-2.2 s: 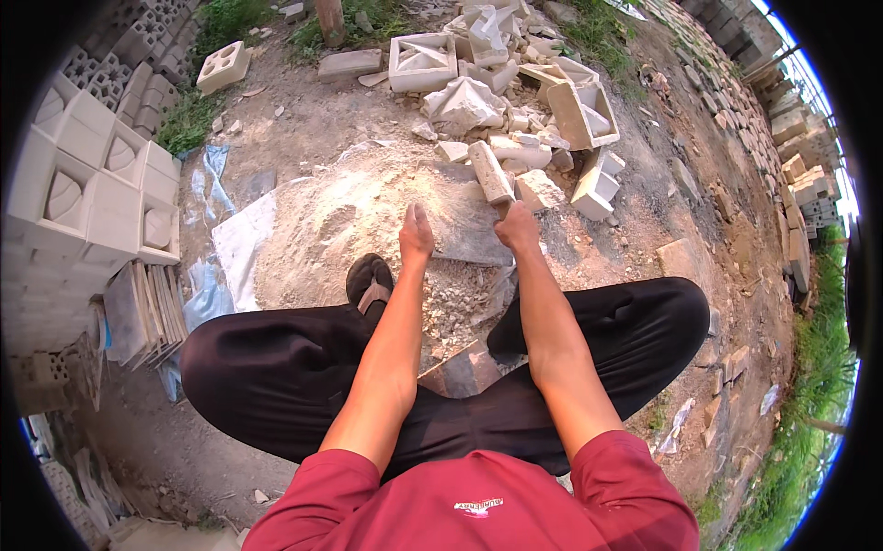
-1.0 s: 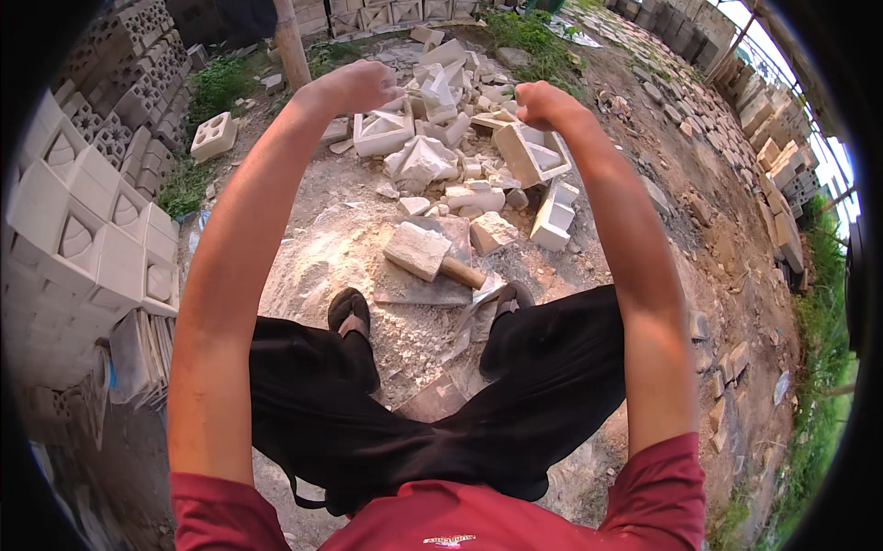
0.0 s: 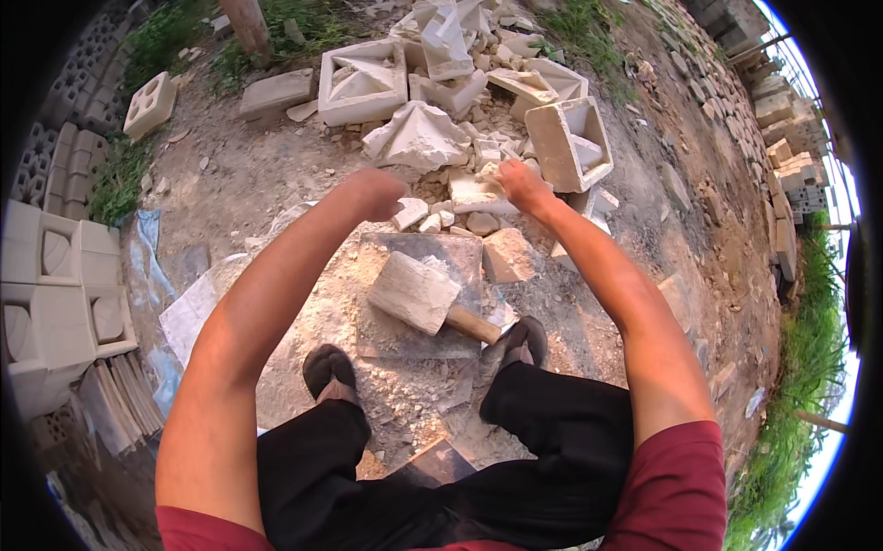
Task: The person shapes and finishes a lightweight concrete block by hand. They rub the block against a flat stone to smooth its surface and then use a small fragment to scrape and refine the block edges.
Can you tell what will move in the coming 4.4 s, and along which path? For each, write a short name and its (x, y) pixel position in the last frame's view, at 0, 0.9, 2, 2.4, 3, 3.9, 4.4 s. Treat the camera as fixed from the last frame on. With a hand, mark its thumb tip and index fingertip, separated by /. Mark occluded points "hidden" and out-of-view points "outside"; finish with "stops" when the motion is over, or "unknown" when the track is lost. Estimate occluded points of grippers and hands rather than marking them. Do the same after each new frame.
palm-sized flat concrete chunk: (476, 185) (443, 158) (442, 183) stops
left hand: (395, 210)/(391, 201) (436, 181)/(423, 184) (429, 137)/(419, 118) (438, 118)/(420, 93) (439, 131)/(422, 106) (440, 134)/(422, 112) (441, 134)/(424, 114)
right hand: (494, 178)/(501, 175) (452, 156)/(470, 151) (479, 138)/(485, 140) (473, 101)/(477, 105) (501, 56)/(501, 56) (512, 50)/(513, 50) (514, 56)/(528, 36)

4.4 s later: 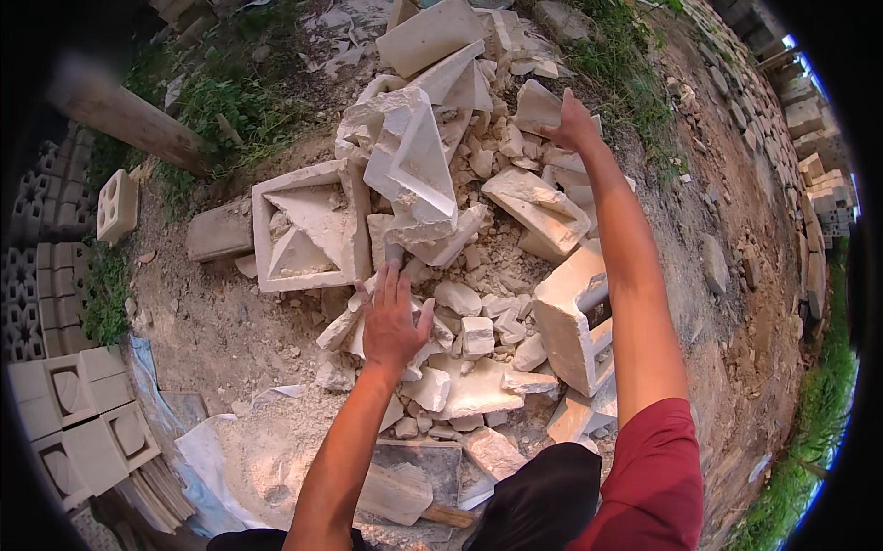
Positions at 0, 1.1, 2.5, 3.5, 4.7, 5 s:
wooden mallet: (400, 496) (400, 496) (400, 496) (437, 492) (400, 471) (392, 470)
large broken concrete block piece: (541, 107) (589, 153) (372, 494) (387, 489) (376, 492) (375, 491)
left hand: (429, 304)/(405, 273) (428, 296)/(403, 269) (359, 503)/(365, 483) (375, 490)/(374, 464) (375, 498)/(360, 461) (373, 497)/(358, 462)
right hand: (541, 129)/(562, 96) (608, 156)/(604, 154) (435, 517)/(446, 496) (466, 529)/(473, 504) (428, 501)/(437, 478) (420, 508)/(427, 484)

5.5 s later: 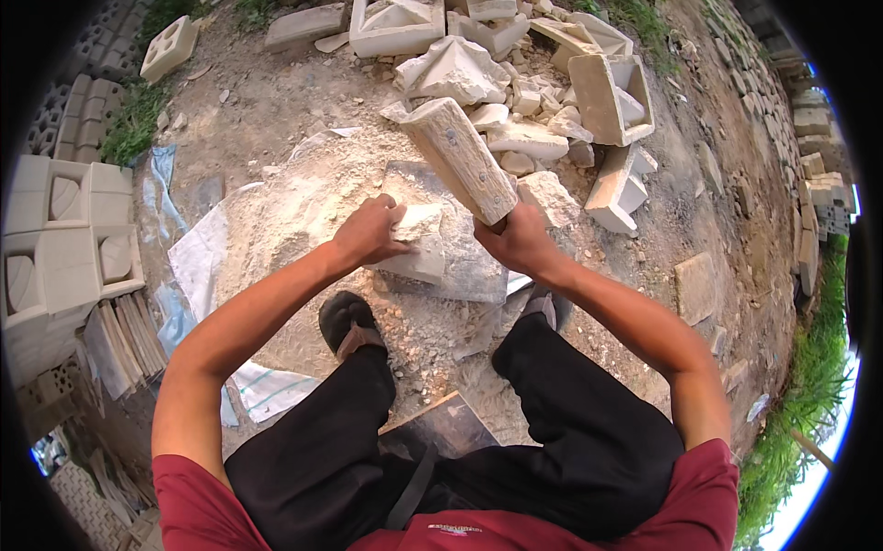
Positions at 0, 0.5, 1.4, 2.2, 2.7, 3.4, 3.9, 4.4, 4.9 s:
wooden mallet: (462, 164) (463, 169) (470, 155) (453, 177) (469, 177) (489, 172) (485, 177) (471, 185) (459, 190)
right hand: (481, 231)/(491, 207) (483, 238)/(488, 210) (488, 228)/(498, 205) (489, 232)/(497, 211) (488, 240)/(495, 217) (473, 242)/(484, 226) (467, 246)/(482, 229) (467, 256)/(480, 237) (473, 253)/(479, 231)

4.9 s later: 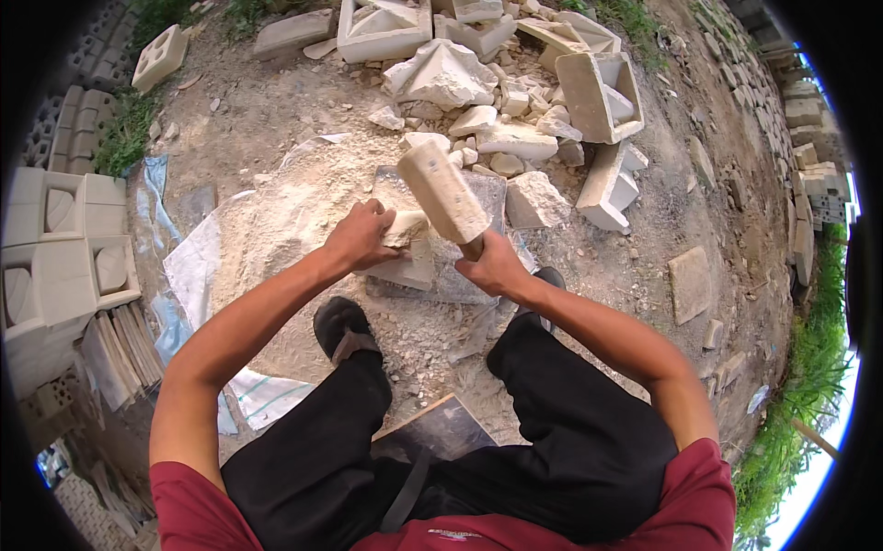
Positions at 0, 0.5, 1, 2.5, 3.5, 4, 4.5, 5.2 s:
wooden mallet: (444, 194) (441, 209) (433, 203) (469, 179) (486, 243) (492, 237) (483, 230) (458, 264)
large broken concrete block piece: (407, 249) (407, 255) (406, 253) (305, 229) stops
small concrete fragment: hidden hidden hidden (414, 227) (392, 187) (386, 220) (390, 229) (376, 169)
left hand: (406, 261)/(390, 218) (406, 264)/(391, 218) (405, 264)/(390, 221) (405, 237)/(415, 207) (406, 195)/(400, 201) (400, 223)/(395, 227) (405, 226)/(396, 231) (387, 179)/(378, 178)
right hand: (460, 256)/(466, 235) (463, 263)/(468, 237) (460, 260)/(469, 235) (483, 249)/(490, 235) (508, 299)/(506, 273) (509, 295)/(505, 271) (504, 288)/(502, 262) (500, 307)/(506, 285)

